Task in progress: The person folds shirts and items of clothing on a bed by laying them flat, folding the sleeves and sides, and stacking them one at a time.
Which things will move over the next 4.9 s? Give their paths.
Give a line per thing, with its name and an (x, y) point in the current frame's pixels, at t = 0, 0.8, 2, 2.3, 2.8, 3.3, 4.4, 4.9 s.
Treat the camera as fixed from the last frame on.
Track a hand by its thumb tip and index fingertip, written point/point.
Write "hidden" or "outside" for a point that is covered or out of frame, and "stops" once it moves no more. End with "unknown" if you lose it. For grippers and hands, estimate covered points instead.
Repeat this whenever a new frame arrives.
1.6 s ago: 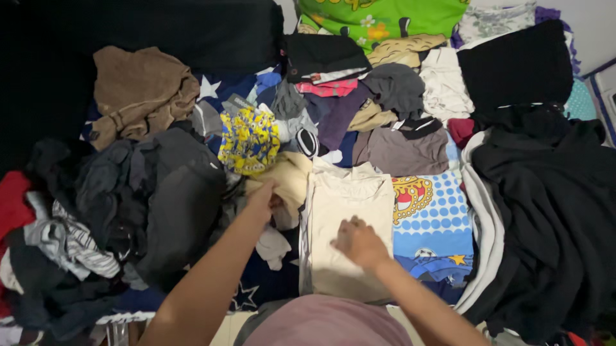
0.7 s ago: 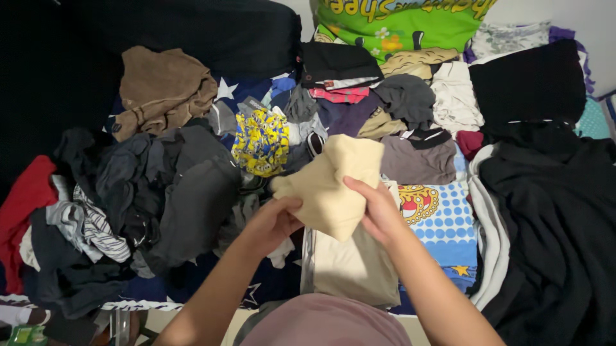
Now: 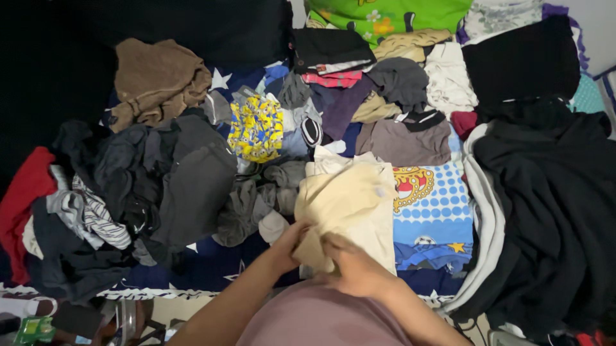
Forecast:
beige T-shirt: (337, 207) (348, 227) (351, 219) (347, 221) (343, 224) stops
left hand: (311, 221)/(322, 226) (316, 214)/(329, 224) (324, 244)/(315, 245) (315, 259)/(314, 254) (318, 212)/(312, 213) (307, 217)/(304, 220) (329, 255)/(323, 225) (280, 210)/(274, 195)
right hand: (323, 278)/(323, 246) (355, 228)/(356, 221) (379, 227)/(380, 234) (379, 236)/(378, 239) (361, 204)/(370, 204) (369, 208)/(373, 212) (333, 239)/(338, 213) (320, 240)/(333, 210)

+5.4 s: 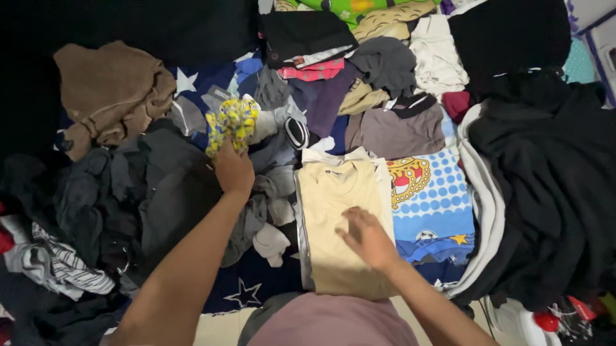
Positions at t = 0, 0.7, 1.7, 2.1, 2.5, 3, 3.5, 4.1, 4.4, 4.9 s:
yellow Minion-print shorts: (233, 125) (359, 178) (399, 132) stops
small light blue-gray garment: hidden (297, 202) (297, 202) (238, 234) (218, 256) (240, 282) (213, 238) (232, 226) stops
dark gray T-shirt: (178, 197) (178, 197) (178, 197) (178, 197) (178, 197) (178, 197) (178, 197) (177, 201) (151, 190) (145, 191)
left hand: (244, 151)/(234, 135) (336, 181)/(331, 177) (289, 247)/(275, 235) (263, 231)/(246, 216) (237, 219)/(230, 210) (266, 250)/(249, 230) (244, 231)/(225, 213) (171, 232)/(163, 219) (100, 212)/(92, 199) (31, 206)/(44, 184)
right hand: (338, 235)/(344, 214) (388, 166)/(385, 161) (365, 221)/(379, 188) (335, 243)/(343, 210) (308, 247)/(314, 214) (275, 243)/(274, 234) (299, 249)/(299, 229) (320, 240)/(328, 208) (322, 239)/(329, 207) (313, 229)/(322, 199)

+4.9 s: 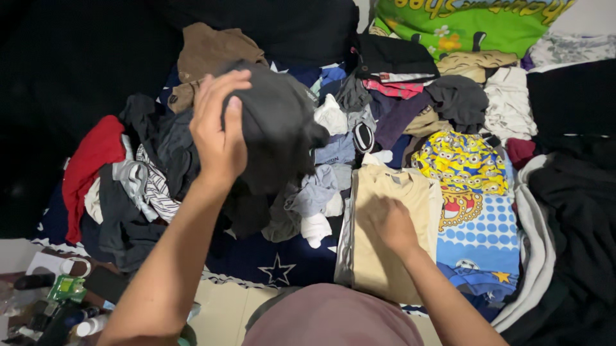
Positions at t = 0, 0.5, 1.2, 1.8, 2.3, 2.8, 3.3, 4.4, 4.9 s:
dark gray T-shirt: (269, 130) (305, 197) (308, 187) (319, 192) (306, 188) (327, 167) (338, 172) (327, 182) (322, 181)
left hand: (236, 97)/(245, 86) (308, 199)/(293, 175) (277, 162)/(281, 156) (285, 168)/(287, 166) (307, 159)/(304, 152) (341, 215)/(342, 199) (355, 221)/(357, 215) (256, 206)/(259, 187) (278, 165)/(287, 164)
right hand: (369, 219)/(384, 196) (330, 192)/(322, 195) (340, 173)/(334, 171) (359, 170)/(352, 170) (333, 183)/(346, 176) (299, 143)/(296, 139) (299, 149)/(308, 139) (395, 134)/(392, 137) (373, 161)/(399, 146)

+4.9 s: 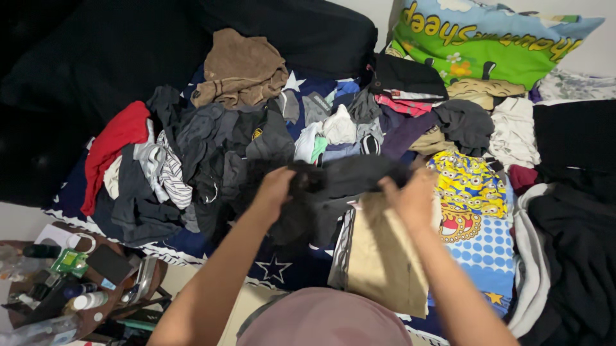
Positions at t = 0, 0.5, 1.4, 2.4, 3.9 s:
dark gray T-shirt: (332, 192) (355, 191) (327, 191) (337, 177) (334, 217)
left hand: (292, 172)/(300, 172) (353, 218)/(356, 206) (390, 228)/(404, 217) (290, 153)/(281, 153) (386, 239)/(386, 232)
right hand: (385, 176)/(411, 164) (347, 219)/(342, 212) (349, 190)/(333, 184) (409, 142)/(420, 149) (342, 224)/(334, 223)

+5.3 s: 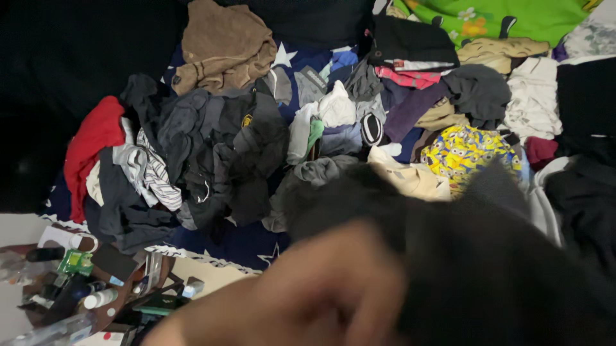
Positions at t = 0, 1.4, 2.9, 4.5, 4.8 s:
dark gray T-shirt: (452, 255) (352, 169) (406, 161) (514, 54) (404, 146)
left hand: (325, 231)/(313, 204) (328, 175)/(338, 173) (346, 147)/(369, 125) outside (300, 163)/(301, 162)
right hand: (351, 189)/(347, 187) (393, 160)/(389, 158) (494, 162)/(499, 150) outside (516, 201)/(505, 190)

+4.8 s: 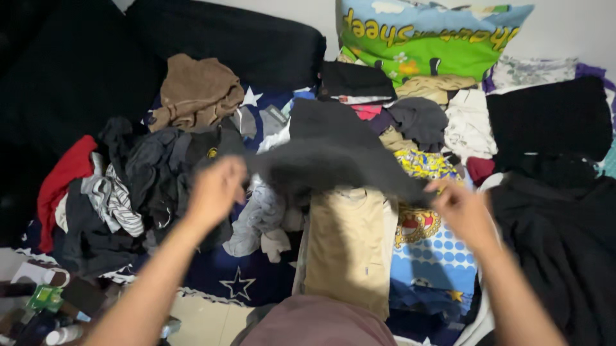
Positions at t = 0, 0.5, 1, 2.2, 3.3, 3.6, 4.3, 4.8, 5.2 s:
dark gray T-shirt: (332, 154) (324, 172) (328, 143) (346, 217) (345, 216) (344, 214) (345, 212) (348, 199) (351, 203)
left hand: (238, 174)/(241, 175) (253, 208)/(256, 207) (225, 133)/(229, 134) (304, 263)/(304, 251) (306, 215)/(299, 213) (328, 157)/(310, 158) (349, 169)/(353, 145) (345, 124)/(344, 112) (346, 141)/(357, 126)
right hand: (441, 197)/(430, 188) (388, 215)/(384, 214) (444, 144)/(443, 140) (441, 299)/(431, 292) (359, 246)/(384, 224) (355, 229)/(374, 213) (353, 228)/(368, 211) (356, 235)/(386, 222) (373, 247)/(384, 231)

